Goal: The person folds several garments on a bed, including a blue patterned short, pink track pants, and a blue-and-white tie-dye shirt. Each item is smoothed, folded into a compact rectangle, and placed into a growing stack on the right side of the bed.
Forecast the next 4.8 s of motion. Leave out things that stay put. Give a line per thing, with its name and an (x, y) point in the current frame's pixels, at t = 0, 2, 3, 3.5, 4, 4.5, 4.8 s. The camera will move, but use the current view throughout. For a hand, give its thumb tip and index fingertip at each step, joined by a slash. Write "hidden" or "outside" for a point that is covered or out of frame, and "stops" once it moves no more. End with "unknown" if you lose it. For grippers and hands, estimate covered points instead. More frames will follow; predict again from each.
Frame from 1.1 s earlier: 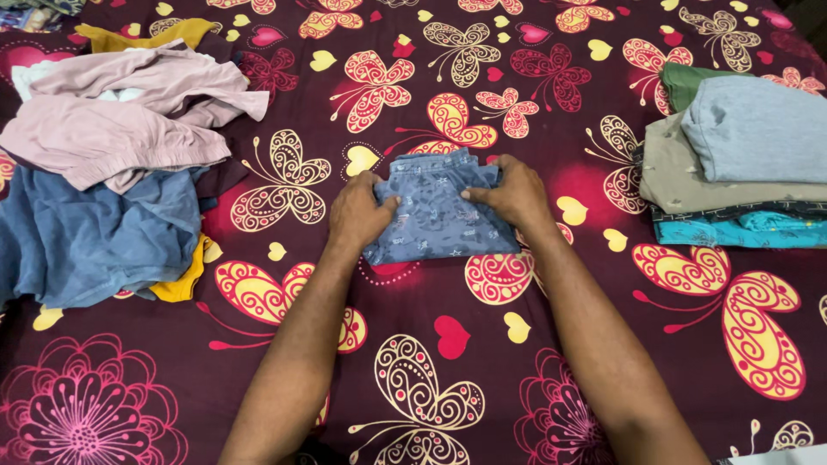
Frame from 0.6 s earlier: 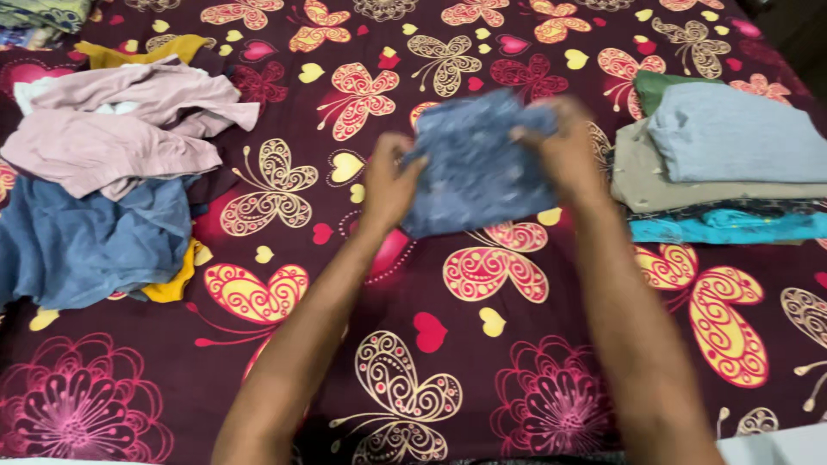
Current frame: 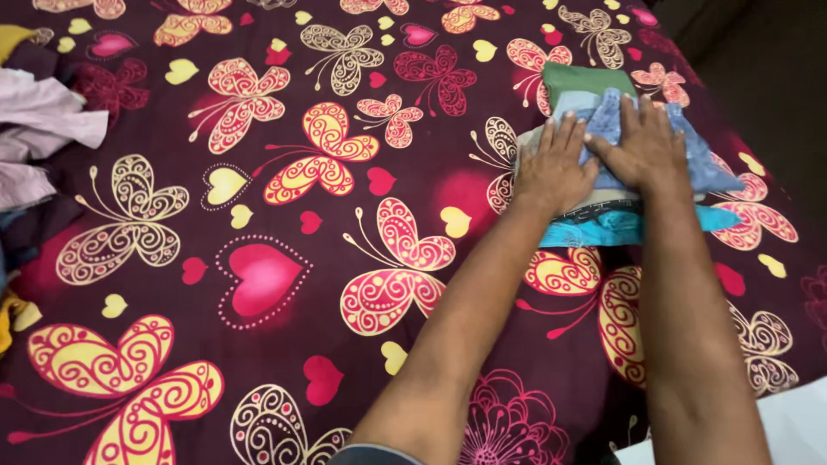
pink track pants with dark side stripes: (36, 136) (147, 92) (292, 225) (255, 205) (327, 194) (327, 134) (304, 201)
left hand: (597, 162)/(580, 116) outside (99, 169)/(49, 141) (130, 186)/(139, 178) (255, 137)/(251, 124) (225, 37)/(232, 26) (183, 149)/(174, 136)
right hand: (586, 140)/(628, 92) (243, 89)/(248, 69) (318, 231)/(321, 196) (273, 242)/(250, 204) (311, 203)/(297, 182) (399, 254)/(364, 175) (342, 312)/(300, 255)

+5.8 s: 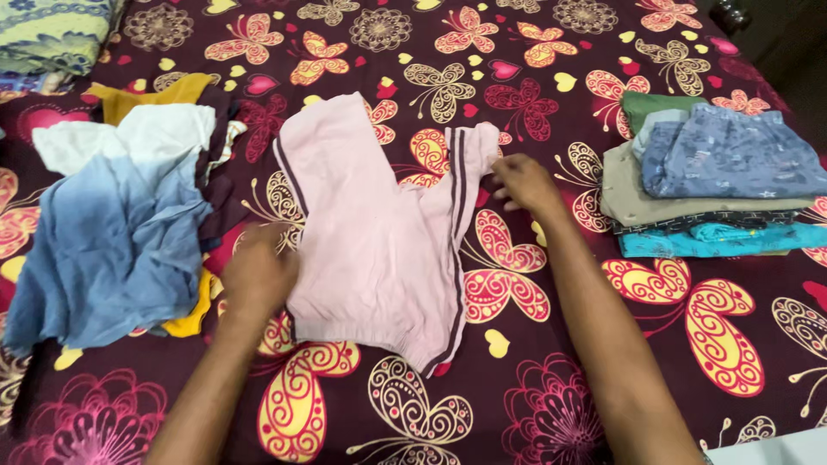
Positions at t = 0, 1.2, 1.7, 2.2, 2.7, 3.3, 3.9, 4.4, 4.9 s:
pink track pants with dark side stripes: (385, 239) (406, 231) (402, 238) (415, 240) (423, 232) (419, 237) (417, 236) (392, 220) (402, 218)
left hand: (302, 256)/(296, 236) (517, 299)/(524, 261) (485, 154)/(475, 148) (460, 90)/(456, 83) (460, 90)/(449, 81) (456, 94)/(451, 82) (479, 125)/(466, 100) (542, 189)/(517, 169) (534, 207)/(532, 198)
right hand: (480, 166)/(486, 175) (539, 112)/(532, 112) (541, 112)/(532, 116) (526, 104)/(524, 100) (534, 99)/(535, 95) (529, 108)/(544, 91) (487, 134)/(516, 112) (541, 110)/(550, 113) (553, 104)/(554, 104)

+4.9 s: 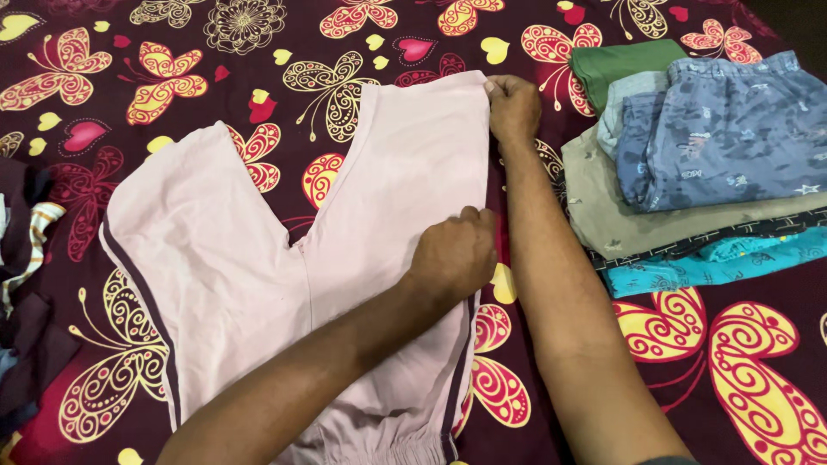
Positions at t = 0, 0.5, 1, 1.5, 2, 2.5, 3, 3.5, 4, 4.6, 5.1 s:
pink track pants with dark side stripes: (317, 284) (328, 296) (333, 285) (333, 285) (333, 285) (333, 285) (335, 287) (348, 279) (339, 279) (327, 286) (319, 290)
left hand: (483, 243)/(479, 230) (424, 152)/(419, 129) (400, 148)/(381, 110) (396, 237)/(372, 190) (409, 239)/(384, 190) (391, 283)/(367, 231) (177, 256)/(155, 250) (167, 169)/(157, 154) (140, 162)/(130, 145) (172, 168)/(119, 146) (187, 172)/(166, 151)
right hand: (488, 84)/(491, 82) (462, 104)/(472, 77) (428, 121)/(474, 85) (409, 219)/(455, 172) (386, 184)/(418, 140) (379, 262)/(408, 204) (333, 217)/(377, 185) (222, 117)/(241, 132) (234, 119)/(231, 95) (232, 106)/(234, 92) (185, 170)/(193, 138)

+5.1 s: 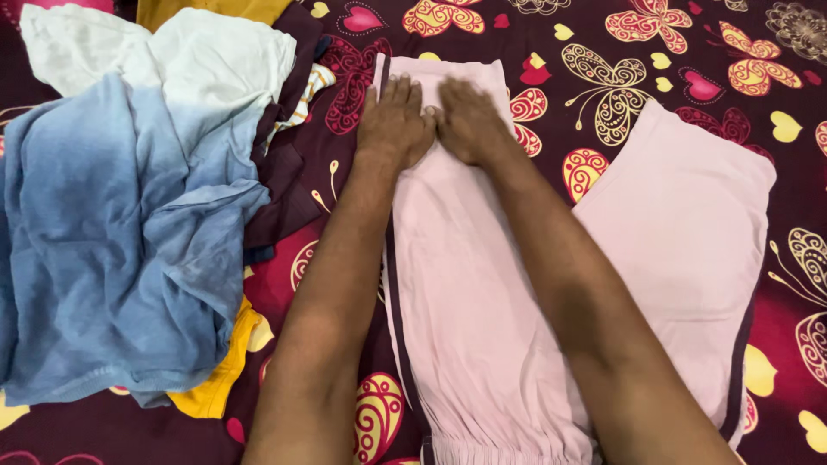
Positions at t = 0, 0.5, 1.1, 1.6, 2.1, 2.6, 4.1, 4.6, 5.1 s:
pink track pants with dark side stripes: (536, 291) (536, 291) (536, 291) (536, 291) (536, 291) (531, 259) (460, 261) (467, 263) (462, 248)
left hand: (430, 110)/(414, 80) (415, 126)/(407, 94) (409, 215)/(397, 166) (445, 248)/(425, 193) (503, 373)/(470, 280) (664, 461)/(658, 433) (407, 307)/(384, 297) (389, 96)/(370, 93) (390, 64)/(379, 57)
right hand: (430, 107)/(443, 81) (436, 124)/(465, 83) (420, 202)/(450, 156) (474, 240)/(514, 188) (579, 340)/(643, 292) (733, 208)/(730, 231) (480, 64)/(504, 82) (485, 90)/(504, 93) (502, 64)/(509, 77)

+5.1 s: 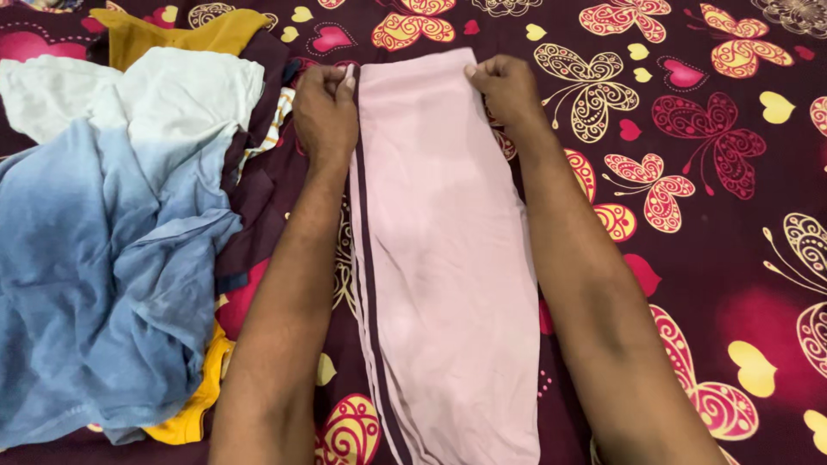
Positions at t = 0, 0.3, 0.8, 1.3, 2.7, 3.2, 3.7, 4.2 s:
pink track pants with dark side stripes: (446, 258) (437, 258) (437, 262) (437, 251) (446, 260) (447, 278) stops
left hand: (349, 82)/(338, 77) (352, 81)/(333, 62) (355, 86)/(324, 82) (354, 71)/(335, 71) (373, 226)/(346, 177) (352, 185)/(334, 159) (380, 126)/(361, 100) (352, 107)/(339, 109)
right hand: (466, 68)/(476, 79) (466, 68)/(479, 79) (458, 71)/(480, 75) (466, 66)/(476, 83) outside/(448, 446) (455, 339)/(446, 298) (444, 114)/(462, 84) (468, 94)/(476, 94)

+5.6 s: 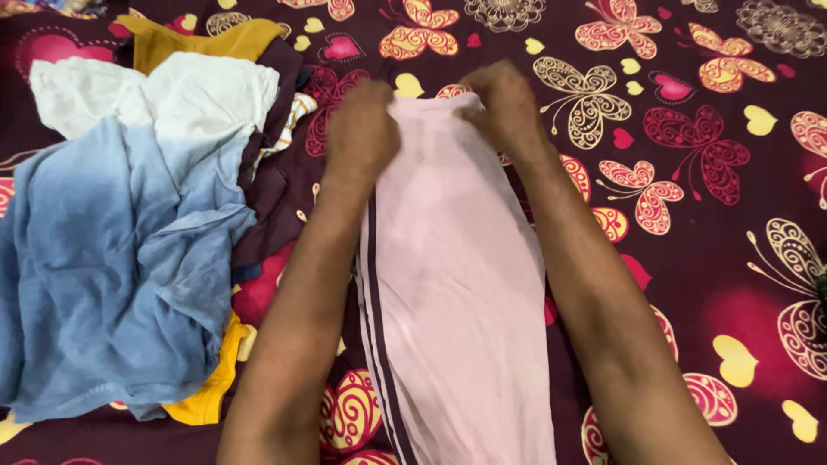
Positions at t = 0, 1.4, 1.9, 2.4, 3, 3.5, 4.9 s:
pink track pants with dark side stripes: (455, 278) (455, 301) stops
left hand: (382, 116)/(382, 100) (403, 180)/(385, 137) (383, 179)/(362, 136) (395, 177)/(378, 137) (427, 206)/(414, 161) (413, 260)/(398, 208) (383, 449)/(410, 367)
right hand: (460, 114)/(464, 86) (402, 181)/(412, 132) (393, 157)/(405, 115) (417, 155)/(452, 117) (434, 244)/(455, 184) (449, 273)/(476, 213) (557, 420)/(527, 353)

